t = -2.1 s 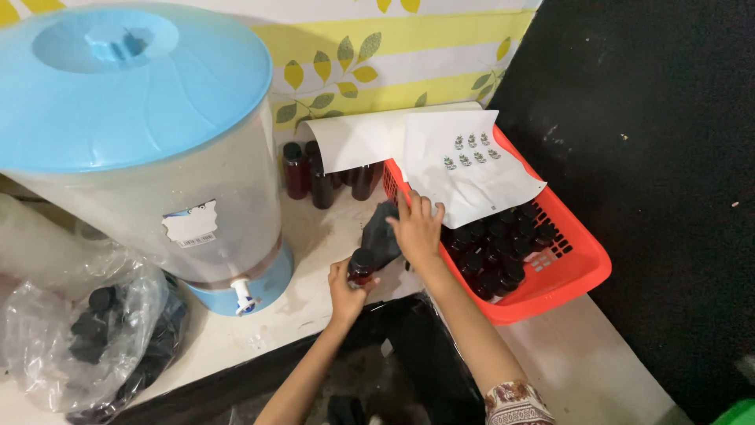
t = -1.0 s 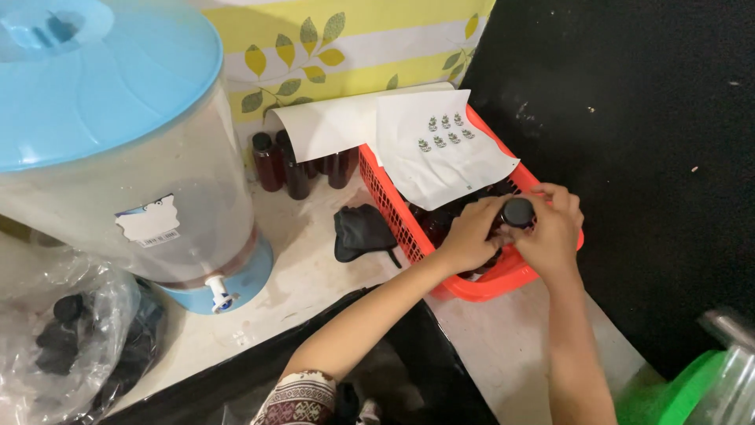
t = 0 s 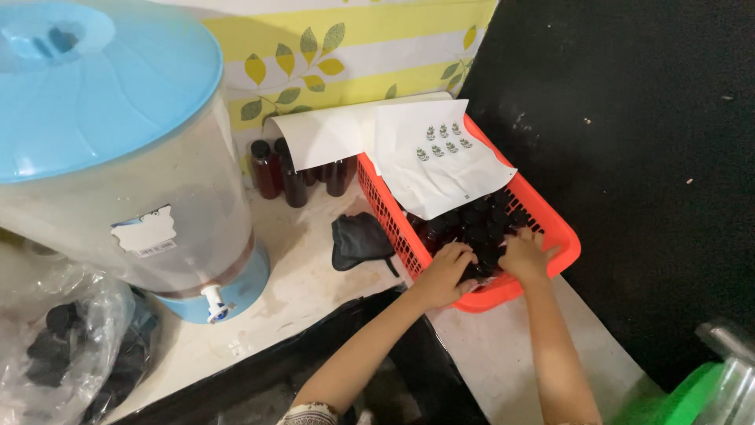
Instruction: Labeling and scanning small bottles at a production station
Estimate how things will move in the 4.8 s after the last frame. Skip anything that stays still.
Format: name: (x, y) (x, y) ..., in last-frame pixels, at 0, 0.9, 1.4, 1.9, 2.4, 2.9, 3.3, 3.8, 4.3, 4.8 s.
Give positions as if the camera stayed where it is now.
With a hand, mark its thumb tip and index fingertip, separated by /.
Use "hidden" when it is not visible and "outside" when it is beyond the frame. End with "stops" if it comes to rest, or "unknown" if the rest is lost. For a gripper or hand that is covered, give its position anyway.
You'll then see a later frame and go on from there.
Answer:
small black-capped bottle of dark red liquid: (293, 178) (293, 178) (293, 178) (293, 178) (288, 168) (310, 217) (328, 243) (334, 257) stops
left hand: (476, 284)/(475, 261) (302, 200)/(286, 183) (284, 177)/(264, 150) (294, 190)/(283, 154) (301, 188)/(291, 173) (317, 225)/(310, 210) (340, 244)/(324, 227) (344, 262)/(333, 236) (342, 268)/(331, 235) (341, 268)/(329, 235)
right hand: (504, 263)/(505, 245) (373, 227)/(376, 215) (354, 243)/(355, 236) (354, 249)/(354, 241) (355, 249)/(355, 242) (355, 259)/(355, 253) (350, 267)/(352, 246) (355, 279)/(360, 248) (366, 260)/(360, 227) (346, 245)/(349, 215)

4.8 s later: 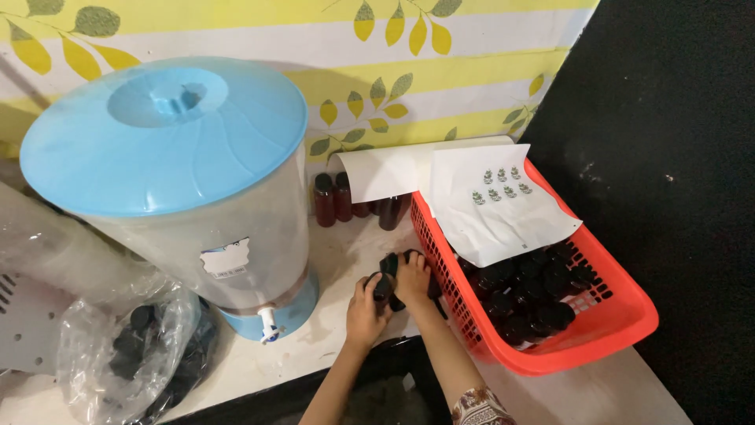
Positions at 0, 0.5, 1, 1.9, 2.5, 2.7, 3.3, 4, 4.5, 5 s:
dark grey wiping cloth: (403, 275) (397, 278) (421, 333) (430, 323) (415, 340) (426, 314) (427, 297) (431, 308) (428, 287) (432, 294)
small black-capped bottle of dark red liquid: (381, 293) (377, 286) (381, 299) (407, 296) (393, 297) (395, 286) (406, 314) (405, 274) (420, 284) (402, 281)
left hand: (387, 308)/(380, 274) (384, 304)/(375, 263) (393, 302)/(366, 256) (406, 267)/(407, 257) (402, 271)/(399, 262) (394, 262)/(394, 254) (412, 273)/(416, 265) (403, 247)/(392, 238) (424, 239)/(420, 236) (418, 254)/(407, 250)
right hand: (394, 283)/(400, 254) (406, 280)/(404, 272) (435, 287)/(429, 274) (403, 312)/(401, 296) (404, 325)/(419, 318) (398, 339)/(399, 324) (422, 280)/(430, 273) (416, 323)/(415, 309) (422, 273)/(424, 259) (426, 293)/(431, 288)

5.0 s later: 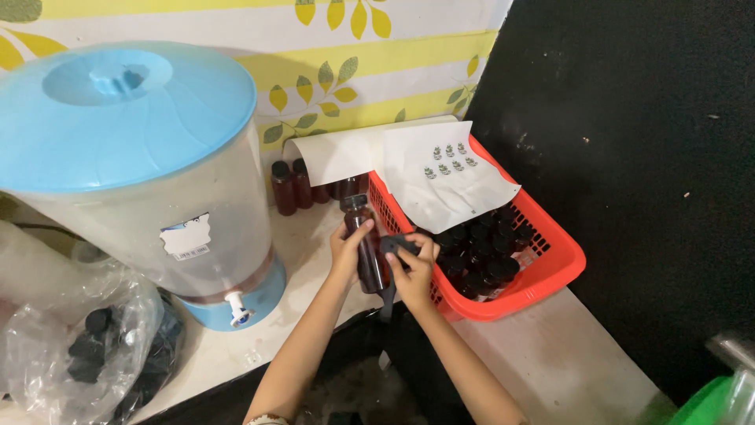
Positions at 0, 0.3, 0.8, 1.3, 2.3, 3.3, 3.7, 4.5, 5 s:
dark grey wiping cloth: (394, 257) (387, 285) (391, 294) (397, 282) (378, 286) (381, 287) (389, 252) (378, 279) (379, 268)
small black-capped bottle of dark red liquid: (365, 244) (368, 247) (380, 252) (381, 252) (378, 228) (367, 233) (371, 261) stops
left hand: (377, 218)/(367, 218) (366, 221)/(361, 220) (380, 225)/(386, 228) (395, 240)/(383, 229) (376, 223)/(382, 202) (385, 235)/(362, 220) (381, 273)/(370, 249) (373, 268)/(369, 252) (370, 272)/(369, 253)
right hand: (388, 253)/(391, 248) (375, 269)/(372, 253) (391, 250)/(401, 239) (395, 261)/(397, 245) (403, 250)/(398, 247) (390, 249)/(387, 256) (384, 254)/(387, 243) (376, 238)/(388, 239) (371, 263)/(371, 245)

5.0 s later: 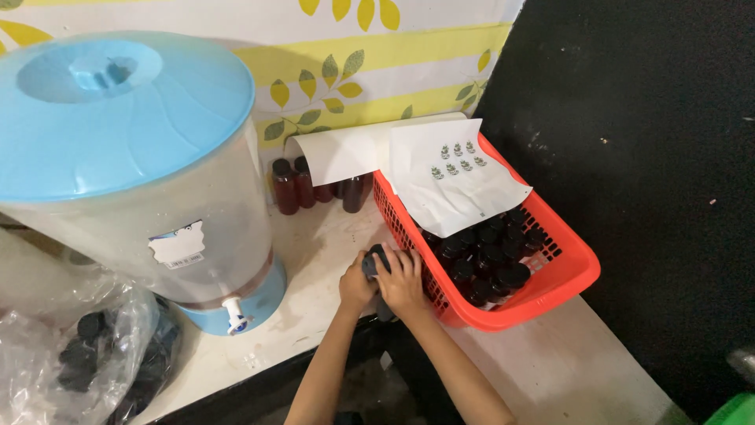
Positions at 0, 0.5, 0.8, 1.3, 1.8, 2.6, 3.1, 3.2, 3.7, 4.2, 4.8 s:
dark grey wiping cloth: (382, 277) (381, 281) (384, 278) (379, 270) (375, 280) (383, 313) (388, 276) (392, 281) (400, 274) (406, 283) (377, 327)
small black-capped bottle of dark red liquid: (370, 270) (369, 262) (372, 264) (371, 271) (368, 269) (369, 276) (370, 300) (370, 300) (362, 261) (382, 275) (365, 250)
left hand: (373, 279)/(371, 259) (371, 267)/(367, 254) (375, 276)/(368, 258) (374, 282)/(367, 260) (362, 281)/(366, 252) (383, 292)/(366, 262) (370, 252)/(376, 253) (372, 258)/(376, 254) (358, 233)/(358, 231) (386, 246)/(390, 248) (360, 227)/(354, 228)
right hand: (374, 272)/(374, 253) (375, 242)/(380, 238) (381, 239)/(385, 235) (372, 258)/(371, 247) (373, 242)/(381, 238) (387, 284)/(392, 275) (371, 258)/(366, 247) (375, 251)/(372, 243) (382, 293)/(376, 280) (400, 238)/(402, 230) (396, 279)/(392, 272)

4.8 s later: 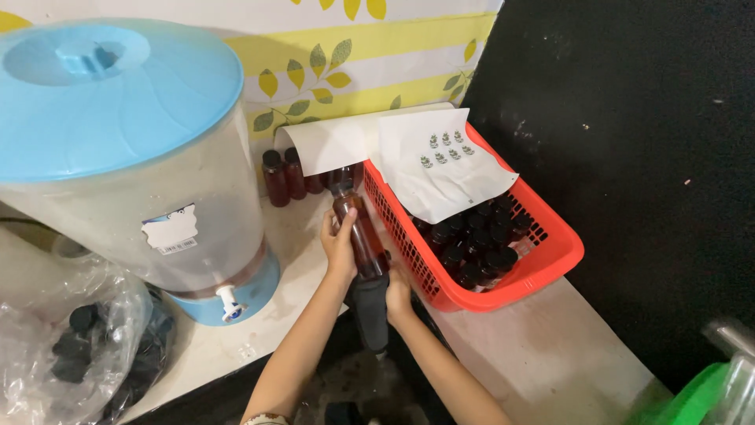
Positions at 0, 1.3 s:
dark grey wiping cloth: (372, 309) (395, 263)
right hand: (389, 262)/(386, 256) (370, 270)/(365, 261)

